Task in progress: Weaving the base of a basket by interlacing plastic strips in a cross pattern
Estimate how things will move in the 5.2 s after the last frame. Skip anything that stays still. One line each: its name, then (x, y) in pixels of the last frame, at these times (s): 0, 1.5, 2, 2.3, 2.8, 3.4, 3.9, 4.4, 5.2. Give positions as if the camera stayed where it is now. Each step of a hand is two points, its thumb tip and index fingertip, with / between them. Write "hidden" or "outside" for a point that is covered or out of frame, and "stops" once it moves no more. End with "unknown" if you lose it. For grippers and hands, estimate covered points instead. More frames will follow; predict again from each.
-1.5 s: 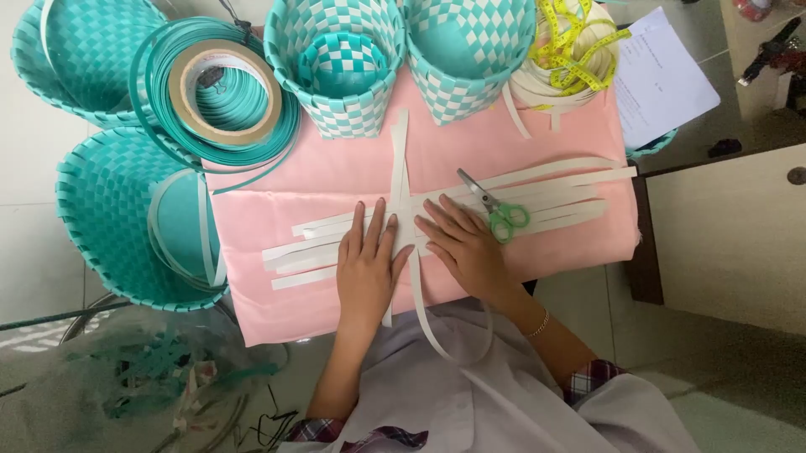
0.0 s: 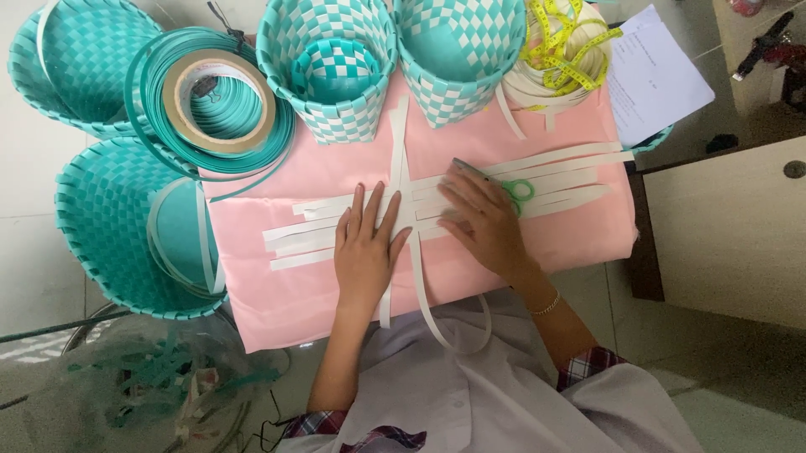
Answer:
green-handled scissors: (504, 190) (499, 144) stops
left hand: (412, 228)/(399, 195) (410, 224)/(398, 192) (411, 226)/(398, 193) (412, 227)/(398, 194) (397, 224)/(398, 193) (388, 248)/(393, 199) (394, 248)/(392, 190) (397, 248)/(396, 190) (393, 233)/(388, 185)
right hand: (439, 217)/(436, 184) (425, 214)/(416, 178) (425, 214)/(417, 186) (426, 212)/(417, 186) (416, 222)/(402, 194) (409, 242)/(404, 193) (404, 240)/(396, 196) (401, 246)/(401, 184) (401, 247)/(398, 192)

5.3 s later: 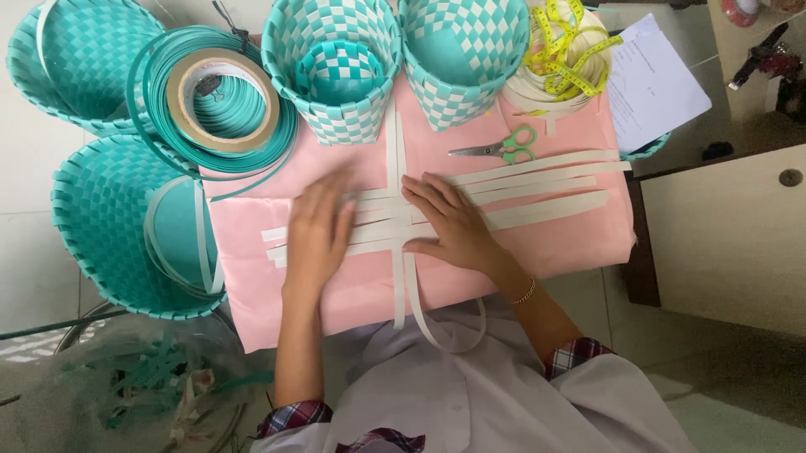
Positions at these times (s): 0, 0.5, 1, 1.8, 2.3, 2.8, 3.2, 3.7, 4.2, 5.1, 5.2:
left hand: (351, 202)/(350, 177) (327, 205)/(299, 197) (272, 212)/(244, 206) (398, 220)/(392, 192) (399, 216)/(391, 190) (400, 216)/(396, 198) (400, 216)/(395, 200) (400, 238)/(397, 190) (402, 246)/(398, 190) (398, 259)/(394, 194) (400, 259)/(394, 193)
right hand: (403, 249)/(402, 194) (403, 249)/(402, 191) (402, 249)/(404, 191) (413, 209)/(405, 191) (407, 206)/(403, 188) (407, 206)/(403, 189) (411, 208)/(407, 196) (411, 240)/(408, 193) (407, 240)/(404, 192) (406, 248)/(403, 194) (404, 247)/(401, 193)

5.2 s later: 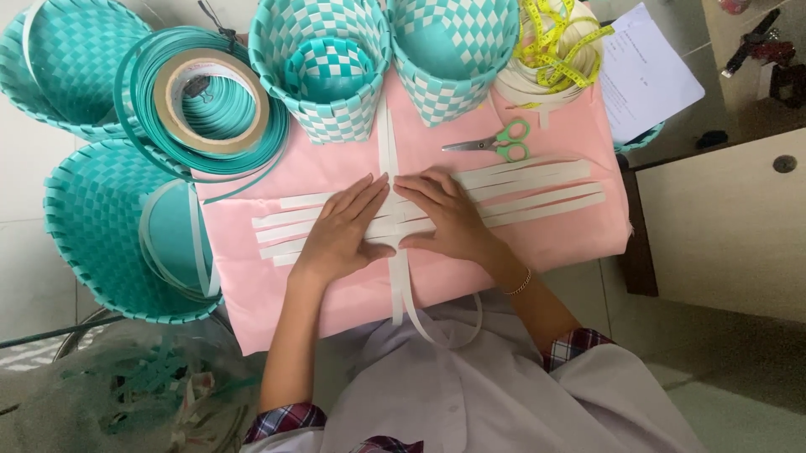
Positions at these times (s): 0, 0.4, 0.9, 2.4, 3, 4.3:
left hand: (394, 257)/(387, 191) (395, 255)/(386, 188) (377, 213)/(357, 171) (337, 251)/(324, 241) (394, 239)/(382, 196) (395, 235)/(385, 196)
right hand: (398, 244)/(393, 191) (401, 243)/(392, 209) (402, 239)/(390, 207) (400, 240)/(388, 211) (397, 232)/(387, 207) (414, 229)/(399, 218)

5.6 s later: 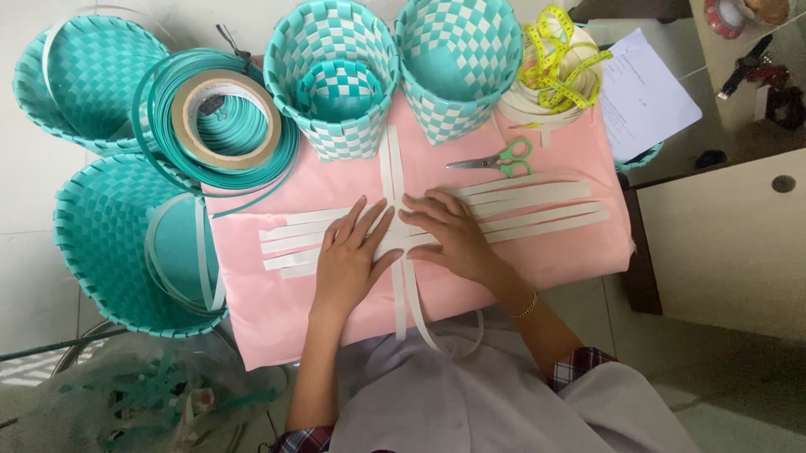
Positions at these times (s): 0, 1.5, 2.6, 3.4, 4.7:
long white plastic strip: hidden (199, 243) (158, 313) (393, 332) (484, 358)
left hand: (402, 251)/(393, 211) (224, 265)/(200, 234) outside (396, 387)/(424, 356) (425, 268)/(413, 214)
right hand: (409, 254)/(400, 219) (402, 255)/(382, 231) (404, 253)/(383, 233) (413, 248)/(401, 216) (487, 261)/(463, 249)

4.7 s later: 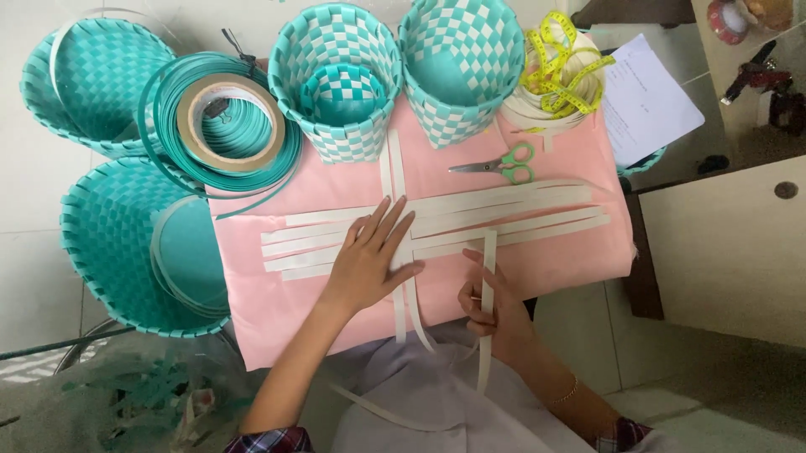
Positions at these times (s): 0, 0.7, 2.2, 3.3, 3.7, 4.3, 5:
long white plastic strip: (485, 359) (477, 351) (450, 349) (442, 332) (443, 327) (447, 324) (492, 375)
left hand: (426, 269)/(415, 215) (422, 268)/(411, 213) (423, 270)/(395, 207) stops
right hand: (489, 263)/(464, 250) (488, 247)/(465, 238) (436, 234)/(426, 202) (428, 213)/(422, 207) (427, 212)/(422, 204) (456, 196)/(454, 189) (510, 260)/(484, 279)

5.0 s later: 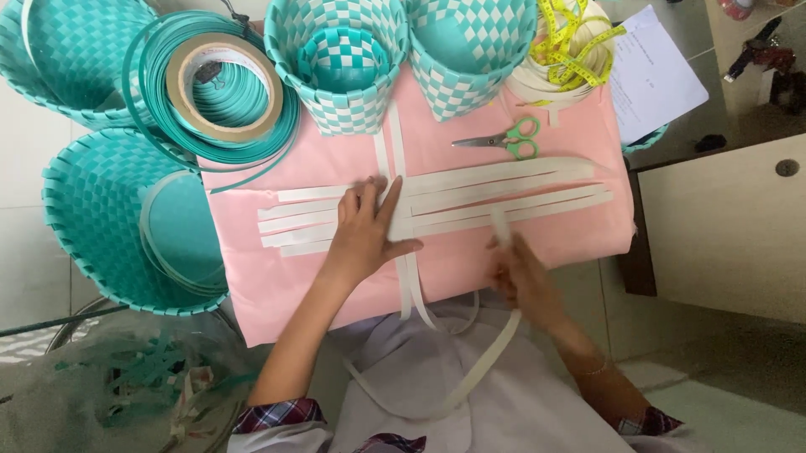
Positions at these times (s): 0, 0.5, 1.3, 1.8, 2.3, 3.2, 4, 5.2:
long white plastic strip: (492, 354) (482, 341) (473, 336) (465, 322) (465, 322) (475, 312) (475, 307) (465, 293)
right hand: (513, 239)/(485, 259) (475, 265)/(459, 258) (477, 250)/(478, 236) (478, 232)/(467, 242) (485, 234)/(470, 230) (484, 198)/(482, 204) (485, 205)/(486, 211) (479, 176)/(482, 193)

